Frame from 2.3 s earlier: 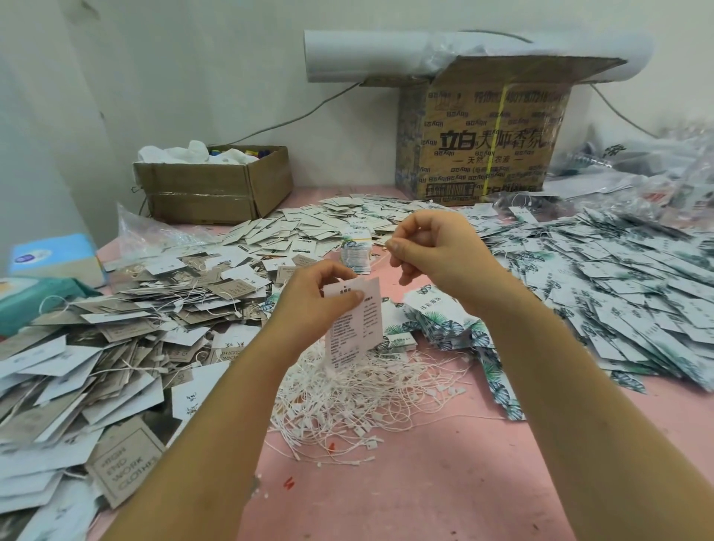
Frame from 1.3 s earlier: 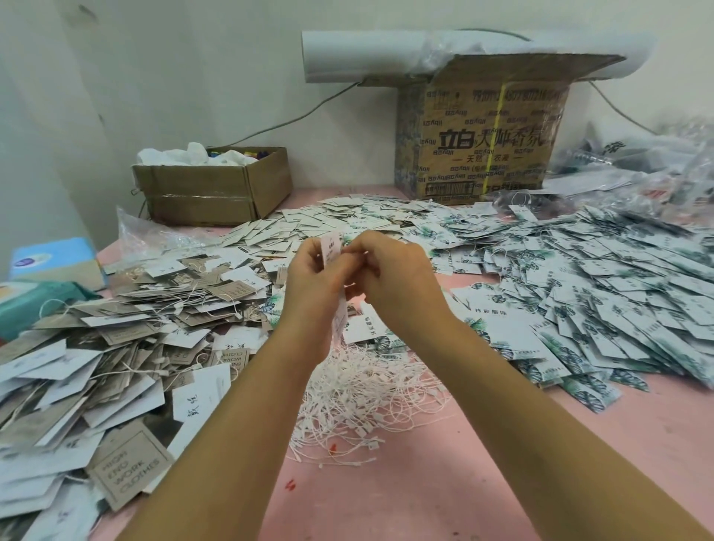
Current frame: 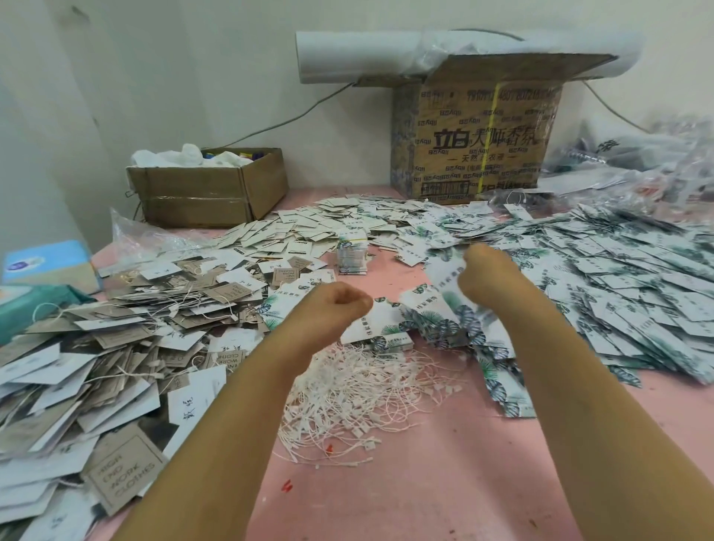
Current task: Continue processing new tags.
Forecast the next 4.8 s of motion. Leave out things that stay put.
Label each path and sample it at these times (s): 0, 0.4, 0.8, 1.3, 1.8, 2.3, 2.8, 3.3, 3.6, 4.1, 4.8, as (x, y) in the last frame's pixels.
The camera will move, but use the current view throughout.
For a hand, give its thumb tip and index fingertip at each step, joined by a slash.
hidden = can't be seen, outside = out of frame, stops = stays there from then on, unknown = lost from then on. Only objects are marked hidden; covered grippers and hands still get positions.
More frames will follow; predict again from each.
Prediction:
leaf-print tag set with string: (450, 280) (490, 306) (494, 313) (498, 327) hidden hidden hidden hidden hidden hidden hidden
white tag string: hidden hidden hidden (380, 333) (386, 312) (397, 301) (418, 265) (427, 333) hidden hidden hidden
left hand: (373, 298)/(376, 300) (381, 362)/(371, 356) (374, 348)/(374, 350) (388, 310)/(391, 319) (392, 295)/(394, 304) (390, 293)/(391, 311) (404, 319)/(400, 333) (420, 354)/(415, 374) (413, 341)/(405, 371) (362, 312)/(362, 313) (367, 310)/(359, 305)
right hand: (466, 275)/(462, 273) (505, 279)/(500, 282) (502, 283)/(505, 288) (476, 283)/(484, 297) (381, 322)/(383, 318) (399, 287)/(401, 298) (417, 251)/(414, 255) (456, 264)/(427, 264) (458, 271)/(457, 283) (428, 319)/(458, 304) (431, 317)/(463, 300)

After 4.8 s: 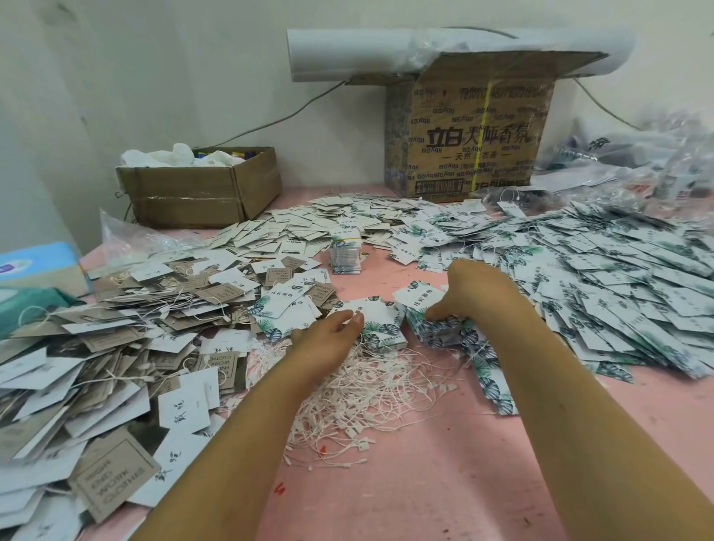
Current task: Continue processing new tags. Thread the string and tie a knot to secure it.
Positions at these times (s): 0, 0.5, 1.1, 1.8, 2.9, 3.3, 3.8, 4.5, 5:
white leaf-print tag: (371, 319) (369, 319) (352, 305) (359, 303) (371, 318) (378, 317) (379, 318) (383, 315) (386, 308)
white leaf-print tag: (422, 300) (422, 300) (429, 299) (389, 292) (373, 317) (375, 318) (375, 321) (379, 317) (384, 310)
white tag string: hidden hidden hidden hidden (394, 254) (372, 271) (372, 272) (366, 266) (367, 261)
left hand: (360, 310)/(352, 304) (360, 313)/(352, 312) (334, 311)/(331, 307) (359, 306)/(337, 290) (351, 289)/(354, 284) (360, 288)/(369, 279) (362, 288)/(370, 278) (367, 283)/(377, 273) (364, 280)/(374, 268)
right hand: (424, 316)/(457, 298) (436, 312)/(458, 294) (432, 279)/(447, 282) (396, 279)/(405, 294) (399, 258)/(390, 250) (373, 268)/(370, 268) (382, 262)/(375, 262) (365, 263)/(366, 266) (367, 255)/(370, 258)

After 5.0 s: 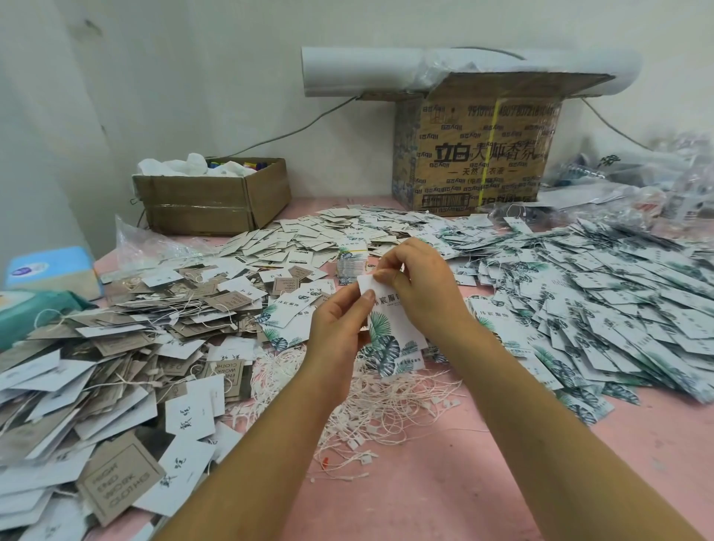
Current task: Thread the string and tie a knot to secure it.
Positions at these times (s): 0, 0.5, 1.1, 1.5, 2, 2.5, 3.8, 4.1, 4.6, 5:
white leaf-print tag: (393, 323) (391, 328) (391, 326) (369, 331) (364, 322) (345, 315) (350, 329) (351, 329) (353, 330) (355, 334)
white leaf-print tag: (390, 326) (393, 330) (395, 326) (378, 331) (387, 321) (379, 314) (366, 327) (368, 329) (368, 334) (367, 336)
white tag string: (374, 274) (365, 277) (361, 282) (359, 286) (370, 291) (364, 282) (370, 263) stops
left hand: (370, 293)/(381, 281) (384, 306)/(384, 282) (370, 296)/(376, 286) (340, 286)/(347, 281) (327, 284)/(336, 284) (316, 284)/(315, 276) (369, 267)/(375, 251) (367, 266)/(373, 248) (368, 263)/(372, 248) (374, 269)/(371, 246)
right hand: (374, 268)/(377, 271) (360, 277)/(364, 275) (359, 277)/(360, 279) (372, 282)/(374, 287) (404, 290)/(415, 302) (401, 263)/(417, 285) (375, 260)/(375, 255) (386, 249)/(381, 249) (378, 258)/(372, 254) (372, 266)/(369, 264)

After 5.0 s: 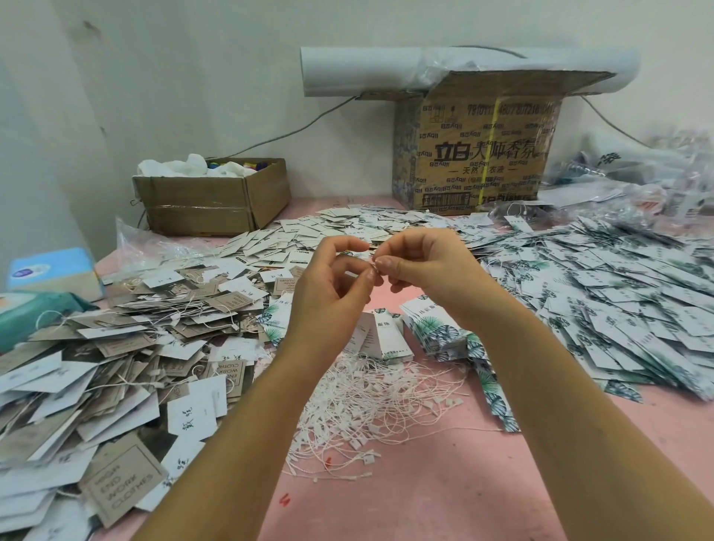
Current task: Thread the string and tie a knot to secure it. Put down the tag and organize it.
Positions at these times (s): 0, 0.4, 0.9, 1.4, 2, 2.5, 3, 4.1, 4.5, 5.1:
white leaf-print tag: (357, 334) (357, 334) (356, 333) (360, 344) (342, 302) (321, 280) (346, 262) (480, 302) (482, 318) hidden
white leaf-print tag: (369, 336) (369, 336) (368, 335) (366, 343) (345, 304) (323, 281) (348, 262) (481, 302) (485, 318) hidden
white tag string: (373, 264) (370, 266) (373, 275) (369, 301) (361, 254) hidden hidden hidden hidden hidden
left hand: (375, 269)/(373, 245) (374, 272)/(368, 249) (384, 281)/(369, 252) (375, 267)/(374, 270) (330, 270)/(337, 246) (290, 215)/(303, 240) (299, 234)/(316, 233) (393, 351)/(367, 368) (383, 360)/(378, 366) (391, 317)/(397, 331)
right hand: (374, 265)/(371, 264) (374, 268)/(369, 268) (376, 281)/(372, 274) (369, 266)/(370, 271) (388, 251)/(372, 253) (323, 278)/(322, 287) (360, 279)/(341, 239) (495, 289)/(489, 292) (483, 302)/(494, 302) (394, 335)/(384, 338)

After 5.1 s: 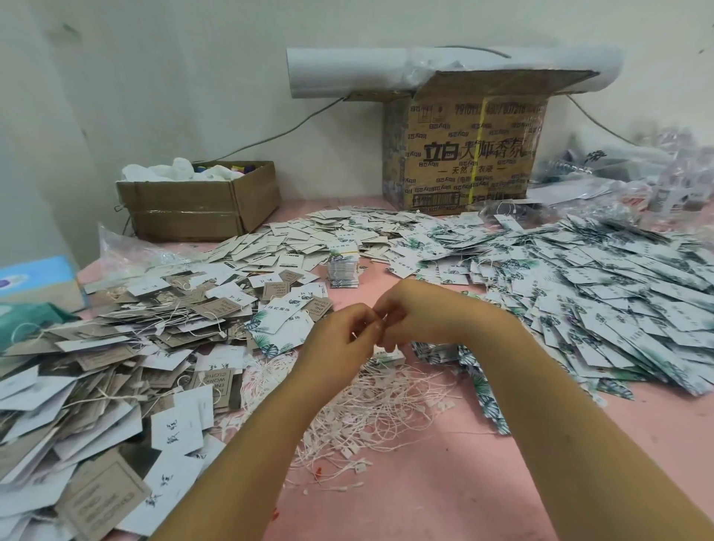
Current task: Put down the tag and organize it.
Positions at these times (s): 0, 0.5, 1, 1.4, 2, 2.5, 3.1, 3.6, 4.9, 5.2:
white tag string: (377, 331) (382, 323) (396, 291) (415, 279) (440, 360) (443, 363) (448, 363) (448, 368) stops
left hand: (380, 321)/(387, 335) (386, 323)/(394, 317) (380, 340)/(384, 357) (394, 358)/(390, 381) (369, 350)/(363, 325) (352, 353)/(363, 368) (335, 389)/(323, 389) (368, 365)/(381, 327) (367, 340)/(352, 363) (362, 339)/(354, 360)
right hand: (384, 339)/(374, 342) (382, 326)/(382, 335) (414, 264)/(402, 266) (414, 250)/(410, 254) (423, 306)/(437, 312) (414, 322)/(437, 298) (430, 312)/(437, 281) (428, 288)/(439, 295) (433, 303)/(441, 308) (435, 301)/(440, 305)

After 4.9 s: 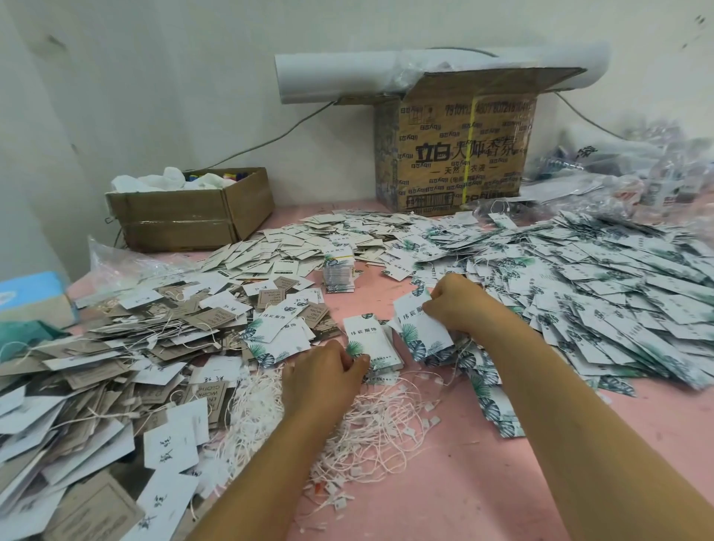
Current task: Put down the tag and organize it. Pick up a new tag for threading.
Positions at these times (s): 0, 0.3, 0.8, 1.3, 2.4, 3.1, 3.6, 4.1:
white leaf-print tag: (371, 341) (371, 340) (356, 316) (375, 307) (365, 317) (366, 325) (360, 325) (358, 328)
white leaf-print tag: (422, 323) (422, 322) (410, 301) (384, 296) (363, 320) (366, 327) (363, 325) (360, 329)
white tag string: (450, 374) (450, 372) (454, 366) hidden (365, 265) (356, 274) (351, 271) (350, 278)
left hand: (364, 345)/(350, 369) (359, 345)/(352, 366) (344, 336)/(343, 355) (364, 339)/(357, 343) (347, 278)/(352, 271) (350, 274)/(361, 268) (344, 267)/(365, 273) (351, 290)/(355, 283)
right hand: (430, 305)/(438, 310) (432, 303)/(437, 307) (414, 285)/(433, 292) (387, 274)/(398, 290) (365, 259)/(364, 264) (355, 268)/(355, 277) (360, 268)/(359, 279) (349, 280)/(351, 289)

